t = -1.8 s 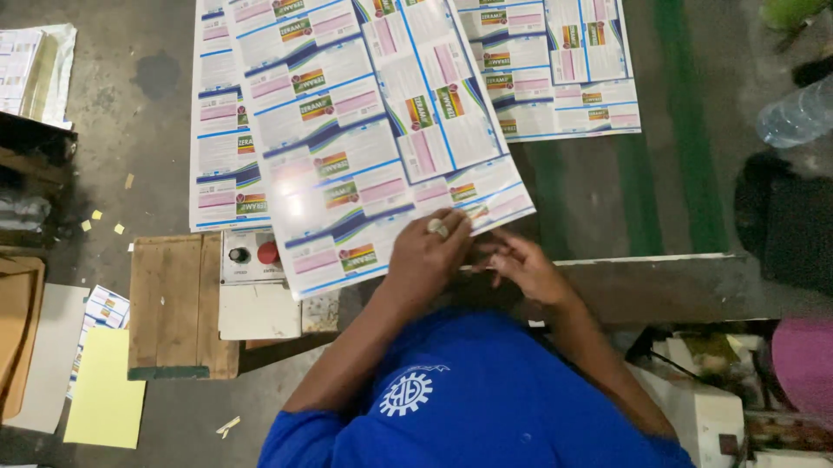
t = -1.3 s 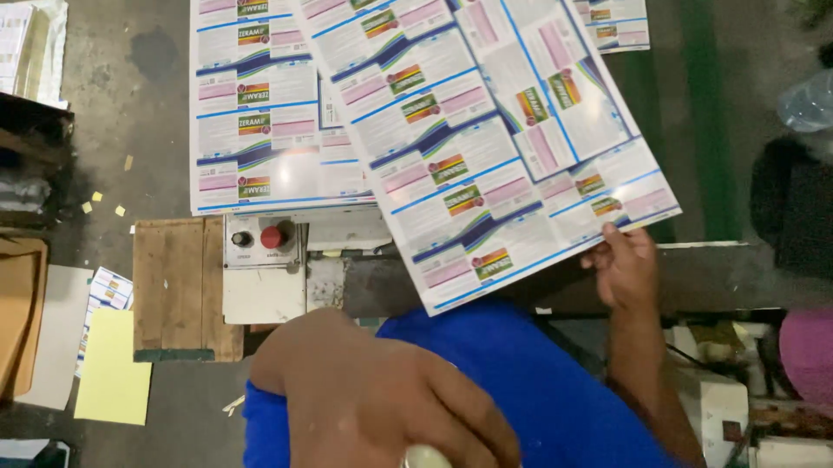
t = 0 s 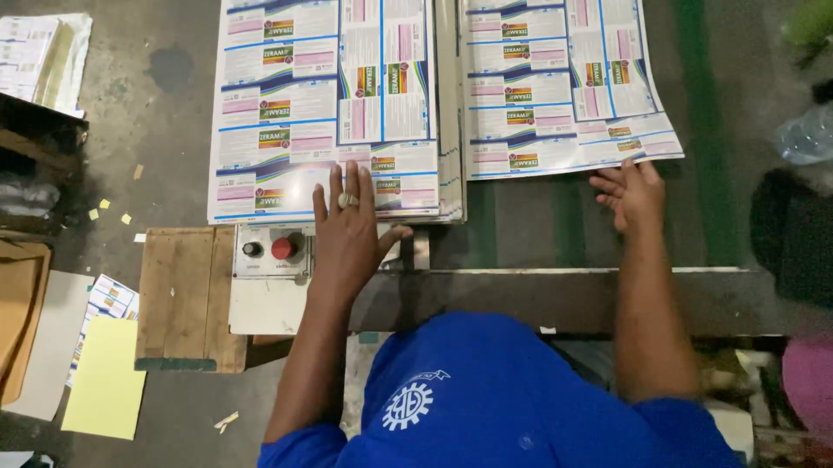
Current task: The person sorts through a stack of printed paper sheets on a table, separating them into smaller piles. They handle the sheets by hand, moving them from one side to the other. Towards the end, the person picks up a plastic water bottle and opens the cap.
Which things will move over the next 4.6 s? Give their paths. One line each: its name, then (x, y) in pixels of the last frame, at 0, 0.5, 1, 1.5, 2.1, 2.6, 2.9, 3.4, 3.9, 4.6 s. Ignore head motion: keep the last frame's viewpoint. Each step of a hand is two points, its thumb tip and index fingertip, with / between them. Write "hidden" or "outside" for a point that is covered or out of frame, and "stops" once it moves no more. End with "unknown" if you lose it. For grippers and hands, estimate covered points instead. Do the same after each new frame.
printed label sheet: (562, 55) (587, 14) (587, 14) hidden hidden hidden hidden hidden hidden hidden
printed label sheet: (325, 85) (335, 87) (446, 117) (583, 125) (564, 52) (591, 14) (591, 14) hidden hidden hidden
printed label sheet: hidden hidden (261, 108) (261, 108) (320, 87) (373, 103) (443, 122) (590, 126) (569, 82) (578, 35)
printed label sheet: hidden hidden hidden hidden hidden (242, 122) (242, 122) (242, 122) (324, 98) (399, 130)
left hand: (405, 224)/(365, 168) (381, 201)/(383, 184) (495, 252)/(494, 216) (390, 221)/(373, 183) (376, 209)/(377, 193) (470, 220)/(471, 200) (518, 258)/(516, 225) (389, 222)/(369, 181) (373, 207)/(376, 196) (505, 251)/(506, 224)
right hand: (625, 157)/(619, 150) (553, 226)/(552, 208) (564, 227)/(556, 222) (661, 254)/(660, 246) (633, 140)/(627, 137) (524, 218)/(514, 202) (557, 220)/(551, 203) (662, 250)/(667, 236) (640, 174)/(638, 170) (513, 250)/(500, 227)

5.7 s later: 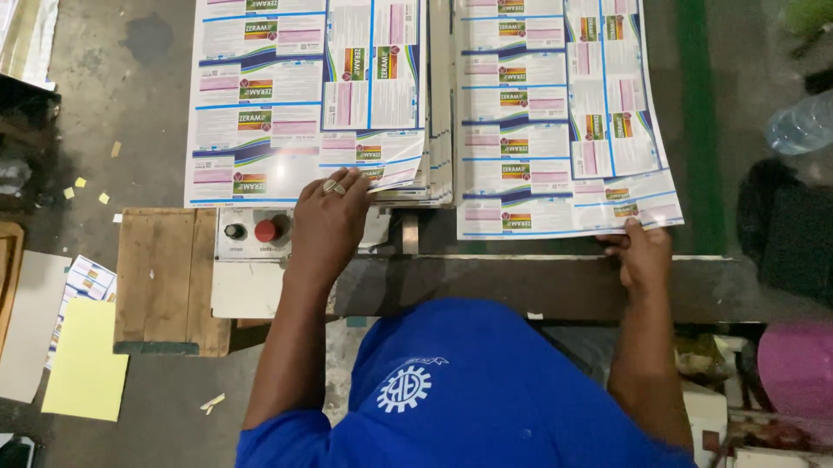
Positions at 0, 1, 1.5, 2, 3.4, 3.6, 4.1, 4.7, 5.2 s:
printed label sheet: (560, 101) (593, 29) hidden hidden hidden hidden hidden hidden hidden
printed label sheet: (307, 68) (423, 112) (574, 127) (564, 108) hidden hidden hidden hidden hidden
printed label sheet: hidden (236, 85) (236, 85) (304, 67) (535, 110) (581, 122) (559, 103) (567, 47) (567, 47)
printed label sheet: hidden hidden hidden hidden (304, 66) (304, 66) (312, 73) (359, 93) (443, 109)
left hand: (368, 195)/(365, 181) (514, 266)/(509, 229) (390, 203)/(355, 156) (361, 188)/(361, 172) (405, 189)/(389, 157) (380, 203)/(348, 155) (362, 191)/(360, 176) (449, 217)/(449, 200) (471, 234)/(466, 200)
right hand: (629, 219)/(624, 211) (544, 222)/(540, 199) (656, 250)/(659, 236) (636, 226)/(637, 217) (637, 237)/(632, 226) (661, 253)/(659, 243) (632, 223)/(626, 218) (550, 221)/(547, 202) (587, 217)/(578, 211)

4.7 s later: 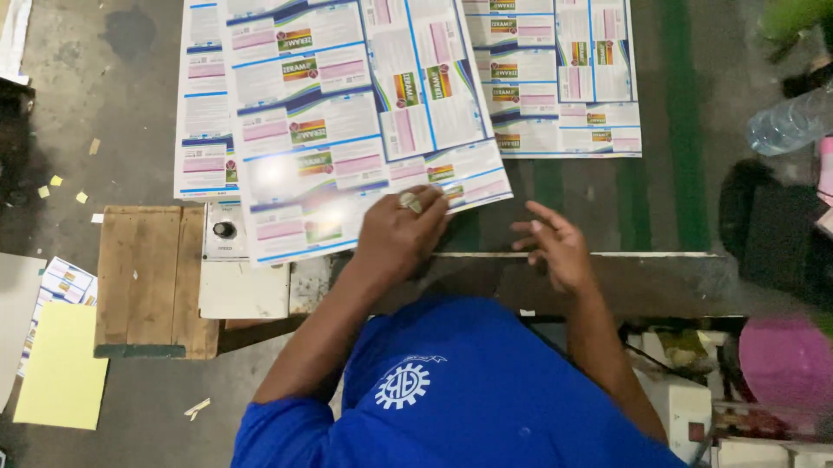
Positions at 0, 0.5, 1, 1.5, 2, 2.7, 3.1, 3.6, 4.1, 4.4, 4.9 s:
printed label sheet: (358, 91) (441, 109) (566, 136) (552, 107) (544, 58) (544, 58) hidden hidden hidden hidden hidden
printed label sheet: (204, 97) (204, 97) (204, 97) (306, 74) (320, 101) (460, 156) (572, 137) (553, 116) outside stops
printed label sheet: hidden hidden hidden hidden (190, 103) (190, 103) (190, 103) (305, 74) (294, 49) (354, 93) (455, 118)
left hand: (444, 217)/(444, 200) (465, 235)/(460, 201) (364, 206)/(343, 164) (351, 189)/(350, 177) (409, 221)/(409, 204) (416, 209)/(405, 174) (374, 204)/(349, 162) (359, 192)/(357, 178) (356, 195)/(357, 176) (458, 217)/(461, 196) (427, 217)/(418, 181)
right hand: (540, 222)/(536, 204) (576, 219)/(567, 213) (649, 254)/(648, 245) (620, 219)/(614, 214) (569, 222)/(571, 206) (598, 226)/(595, 217) (650, 251)/(652, 243) (619, 225)/(619, 217) (597, 182)/(601, 170) (509, 218)/(502, 199) (593, 215)/(587, 205)

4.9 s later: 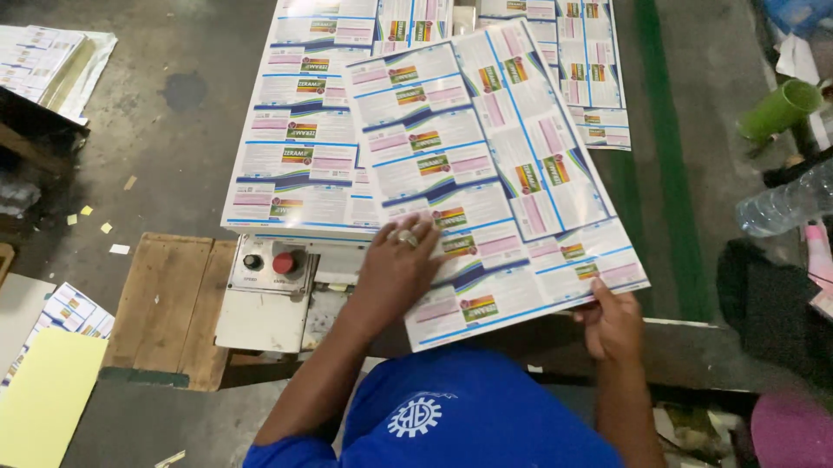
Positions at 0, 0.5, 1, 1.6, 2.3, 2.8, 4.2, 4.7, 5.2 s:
printed label sheet: (484, 179) (587, 204) (563, 155) (563, 99) (563, 99) (563, 99) hidden hidden hidden
printed label sheet: (306, 117) (306, 117) (382, 123) (401, 143) (567, 185) (563, 195) (581, 37) (581, 37) hidden
printed label sheet: hidden hidden hidden (261, 129) (261, 129) (364, 131) (531, 202) (578, 210) (566, 149)
printed label sheet: hidden hidden hidden hidden hidden hidden (340, 122) (352, 130) (356, 133)
left hand: (446, 266)/(440, 233) (386, 243)/(375, 209) (379, 241)/(377, 221) (469, 265)/(470, 246) (394, 238)/(361, 193) (369, 233)/(373, 223) (412, 256)/(403, 225) (383, 252)/(378, 222) (378, 246)/(383, 230)
right hand: (596, 281)/(590, 273) (662, 325)/(660, 321) (618, 246)/(615, 245) (536, 276)/(531, 259) (637, 307)/(637, 298) (610, 304)/(606, 298) (612, 305)/(609, 297) (630, 328)/(628, 319) (607, 248)/(602, 244)

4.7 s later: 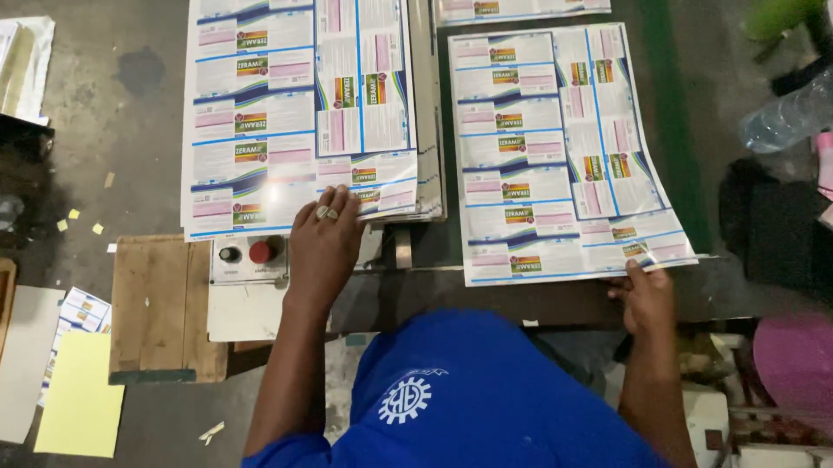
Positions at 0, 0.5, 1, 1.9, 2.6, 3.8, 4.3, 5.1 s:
printed label sheet: (560, 149) (539, 83) outside outside hidden hidden hidden hidden
printed label sheet: (302, 97) (305, 100) (369, 138) (554, 156) (537, 80) (592, 34) hidden hidden
printed label sheet: hidden hidden (203, 114) (203, 114) (300, 94) (550, 145) (542, 122) (568, 58)
printed label sheet: hidden hidden hidden hidden hidden (297, 96) (305, 99) (388, 130)
left hand: (361, 224)/(351, 194) (354, 219)/(356, 202) (471, 248)/(474, 221) (346, 213)/(337, 183) (342, 206)/(343, 192) (382, 227)/(353, 184) (361, 208)/(360, 196) (497, 263)/(499, 235)
right hand: (630, 262)/(628, 253) (600, 183)/(596, 179) (502, 245)/(494, 223) (637, 263)/(635, 256) (608, 173)/(604, 172) (633, 260)/(631, 251) (609, 229)/(604, 223) (515, 245)/(506, 232)

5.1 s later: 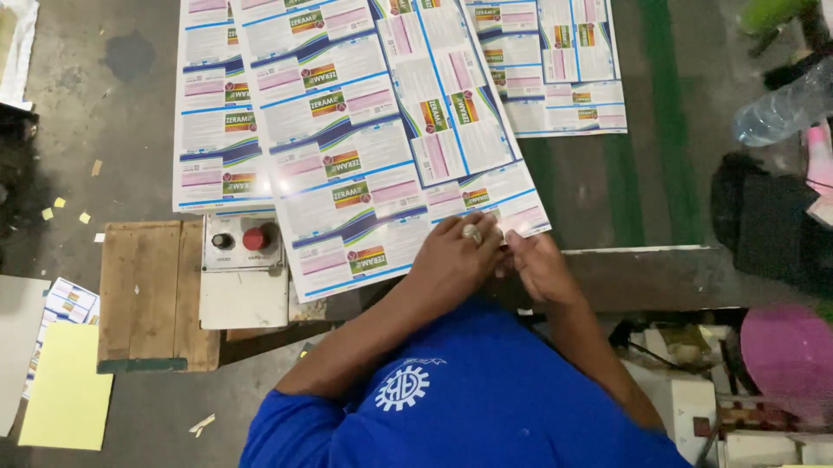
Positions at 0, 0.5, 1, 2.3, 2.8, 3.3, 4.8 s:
printed label sheet: (384, 120) (489, 143) (544, 146) outside outside hidden hidden
printed label sheet: (217, 104) (217, 104) (298, 87) (423, 141) (551, 152) (540, 125) hidden
printed label sheet: hidden hidden hidden (219, 83) (219, 83) (298, 95) (541, 144)
left hand: (492, 256)/(495, 228) (380, 204)/(353, 165) (351, 201)/(352, 184) (456, 261)/(450, 219) (358, 217)/(338, 180) (343, 207)/(344, 189) (374, 209)/(341, 165)
right hand: (511, 238)/(502, 224) (623, 244)/(620, 232) (638, 263)/(637, 255) (562, 226)/(554, 214) (649, 259)/(651, 249) (617, 232)/(615, 228) (646, 260)/(646, 246)

